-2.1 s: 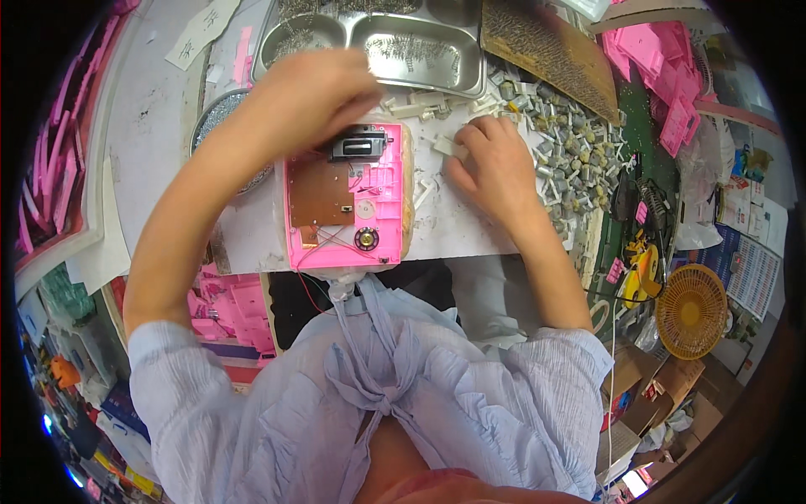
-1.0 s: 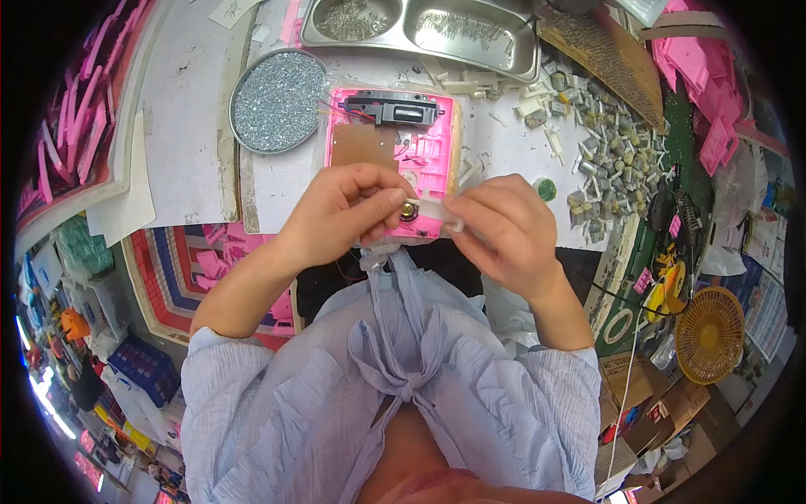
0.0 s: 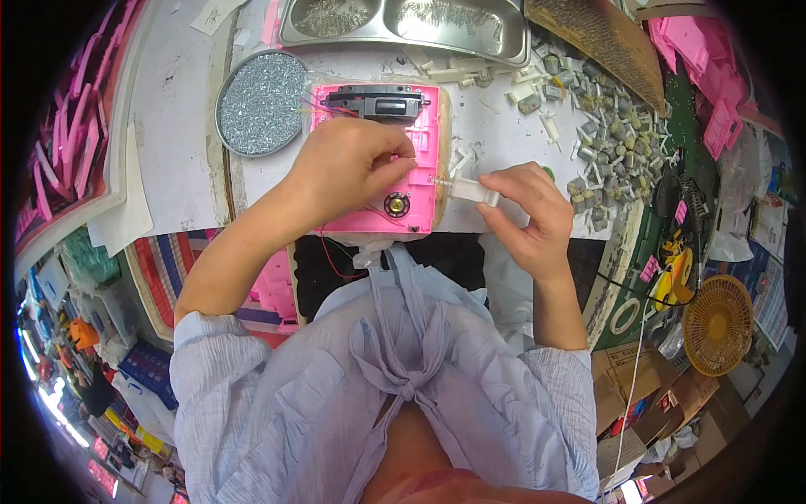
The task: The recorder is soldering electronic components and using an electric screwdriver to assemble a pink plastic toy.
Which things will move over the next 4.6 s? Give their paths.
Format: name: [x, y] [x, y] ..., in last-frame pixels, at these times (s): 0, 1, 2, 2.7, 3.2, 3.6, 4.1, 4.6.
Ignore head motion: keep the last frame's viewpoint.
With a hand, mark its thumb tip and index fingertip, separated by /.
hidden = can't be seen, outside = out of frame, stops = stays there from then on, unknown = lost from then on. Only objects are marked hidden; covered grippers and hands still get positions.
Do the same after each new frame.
white plastic latch piece: [472, 192] [413, 176] stops
small grey motor with white arm: hidden hidden [571, 133] [506, 158] [574, 188] [575, 204] [590, 210] [550, 178]
small metal spring: [442, 183] [394, 174] hidden hidden hidden hidden hidden hidden
left hand: [408, 166]/[406, 157] [381, 154]/[377, 147] [361, 154]/[366, 144] [496, 153]/[493, 144] [560, 57]/[552, 47] [563, 32]/[557, 24] [562, 26]/[555, 19] [571, 54]/[574, 52]
right hand: [481, 205]/[486, 179] [439, 191]/[429, 171] [560, 129]/[563, 120] [500, 173]/[514, 149] [578, 215]/[582, 209] [573, 228]/[582, 213] [572, 229]/[590, 181] [550, 195]/[551, 166]

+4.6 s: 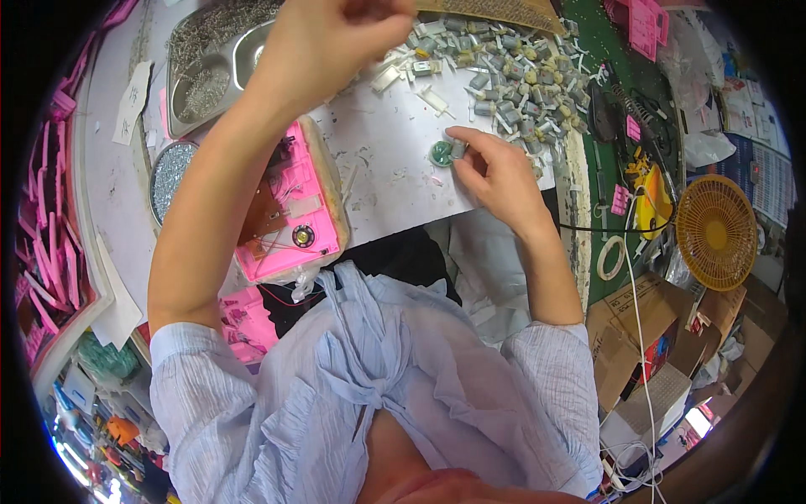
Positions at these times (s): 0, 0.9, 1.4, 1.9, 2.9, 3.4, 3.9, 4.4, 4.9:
small grey motor with white arm: [457, 149] [334, 220] [333, 234] [315, 241] [328, 238] stops
left hand: [391, 23]/[400, 17] [325, 245]/[315, 215] [323, 248]/[307, 237] [306, 245]/[294, 236] [314, 247]/[302, 239] [315, 251]/[301, 240] [313, 247]/[304, 238] [315, 250]/[302, 241] [320, 250]/[310, 234]
right hand: [463, 166]/[453, 137] [340, 241]/[317, 201] [343, 245]/[319, 213] [329, 252]/[308, 239] [344, 247]/[323, 238] [342, 249]/[323, 244] [345, 254]/[328, 247] [350, 253]/[330, 248] [356, 258]/[333, 246]

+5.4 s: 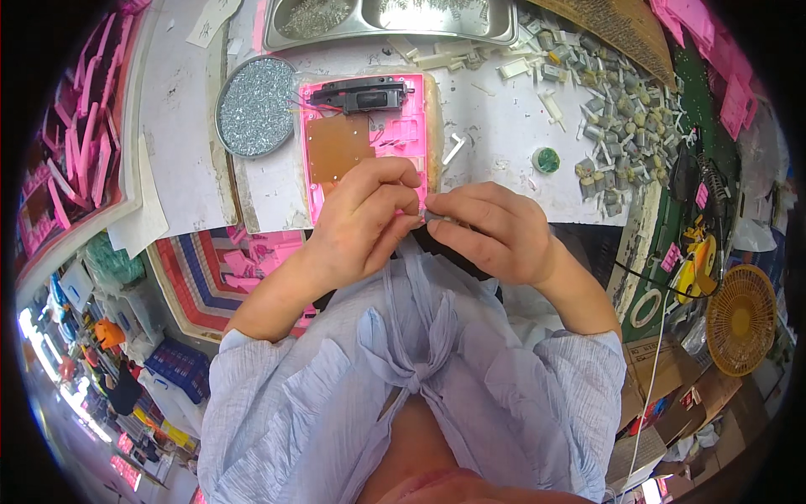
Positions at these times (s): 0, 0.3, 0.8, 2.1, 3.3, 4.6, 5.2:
small grey motor with white arm: [431, 215] [429, 219] [431, 218] [469, 194] [508, 209] [549, 160] [562, 199]
left hand: [412, 220]/[411, 203] [410, 222]/[408, 208] [405, 217]/[401, 200] [391, 160]/[394, 136] [482, 211]/[491, 197] [433, 214]/[437, 202] [446, 226]/[452, 218]
right hand: [452, 242]/[438, 223] [454, 243]/[439, 226] [453, 239]/[439, 223] [473, 208]/[467, 199] [503, 227]/[508, 181] [566, 170]/[554, 147] [569, 212]/[563, 178]

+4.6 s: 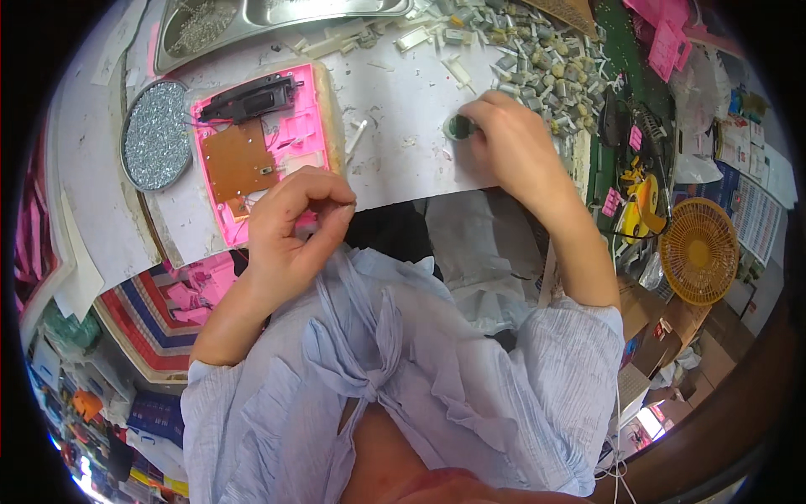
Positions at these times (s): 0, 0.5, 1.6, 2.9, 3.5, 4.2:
small grey motor with white arm: [462, 126] [480, 164] [385, 208] [365, 203] [355, 193] [309, 128]
left hand: [343, 209]/[344, 196] [359, 218]/[362, 209] [359, 220]/[354, 205] [351, 217]/[343, 206] [335, 214]/[323, 203] [272, 186]/[270, 174]
right hand: [482, 133]/[465, 112] [489, 176]/[478, 142] [383, 243]/[372, 177] [368, 210]/[325, 172] [380, 199]/[359, 183] [329, 136]/[320, 112]

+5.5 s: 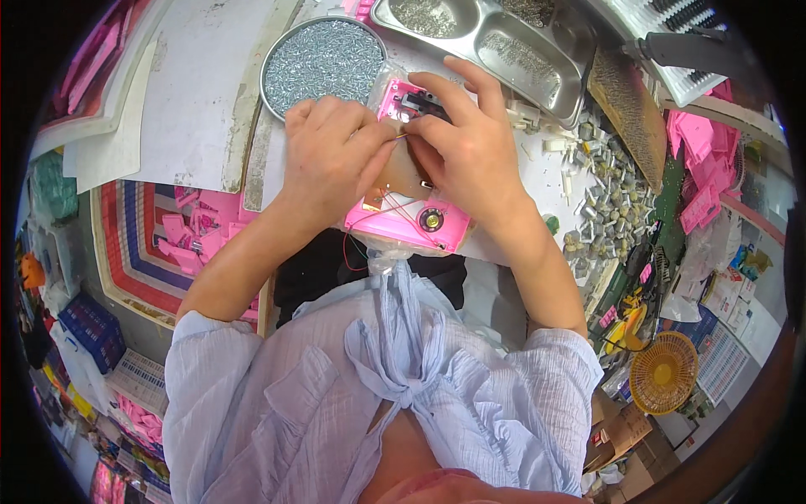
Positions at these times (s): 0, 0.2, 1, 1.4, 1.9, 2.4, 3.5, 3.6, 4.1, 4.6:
left hand: [387, 149]/[392, 130] [375, 155]/[383, 121] [363, 123]/[367, 102] [363, 123]/[368, 109] [339, 142]/[345, 109] [425, 146]/[432, 135] [417, 156]/[423, 149] [408, 156]/[414, 147] [400, 156]/[409, 142] [363, 115]/[365, 96]
right hand: [418, 139]/[417, 126] [423, 145]/[422, 135] [421, 126]/[422, 114] [417, 124]/[415, 113] [443, 161]/[441, 149] [451, 153]/[459, 144] [440, 164]/[442, 147] [432, 156]/[436, 142] [423, 154]/[426, 144] [458, 165]/[463, 160]

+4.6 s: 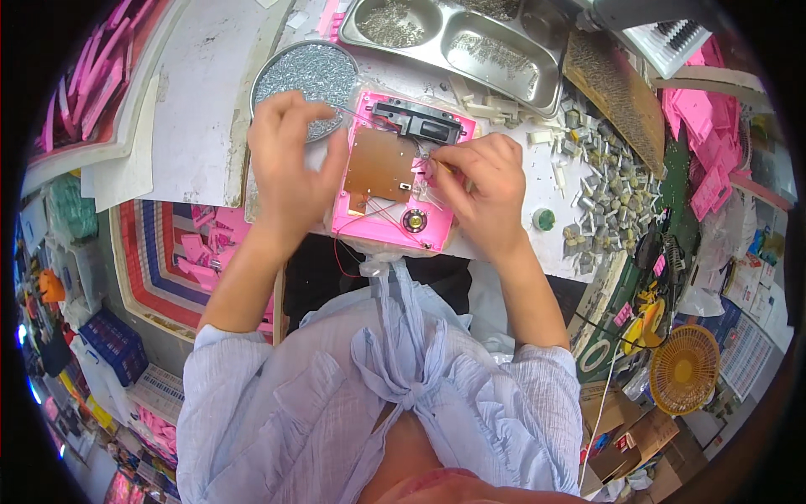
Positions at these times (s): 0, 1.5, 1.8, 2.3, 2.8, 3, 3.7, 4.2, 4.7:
black-handled soldering iron: hidden hidden [537, 263] [510, 240] [506, 240] [508, 241] [523, 236] [513, 228] [514, 229]
left hand: [337, 127]/[335, 109] [426, 169]/[425, 159] [429, 174]/[431, 163] [427, 175]/[429, 164] [430, 174]/[431, 165] [430, 175]/[430, 166] [429, 174]/[433, 162] [438, 168]/[438, 161] unknown
right hand: [438, 165]/[441, 160] [656, 333]/[650, 328] [528, 265]/[549, 254] [490, 243]/[517, 233] [485, 242]/[512, 232] [489, 245]/[515, 234] [502, 238]/[530, 229] [492, 231]/[520, 221] [493, 230]/[520, 222]

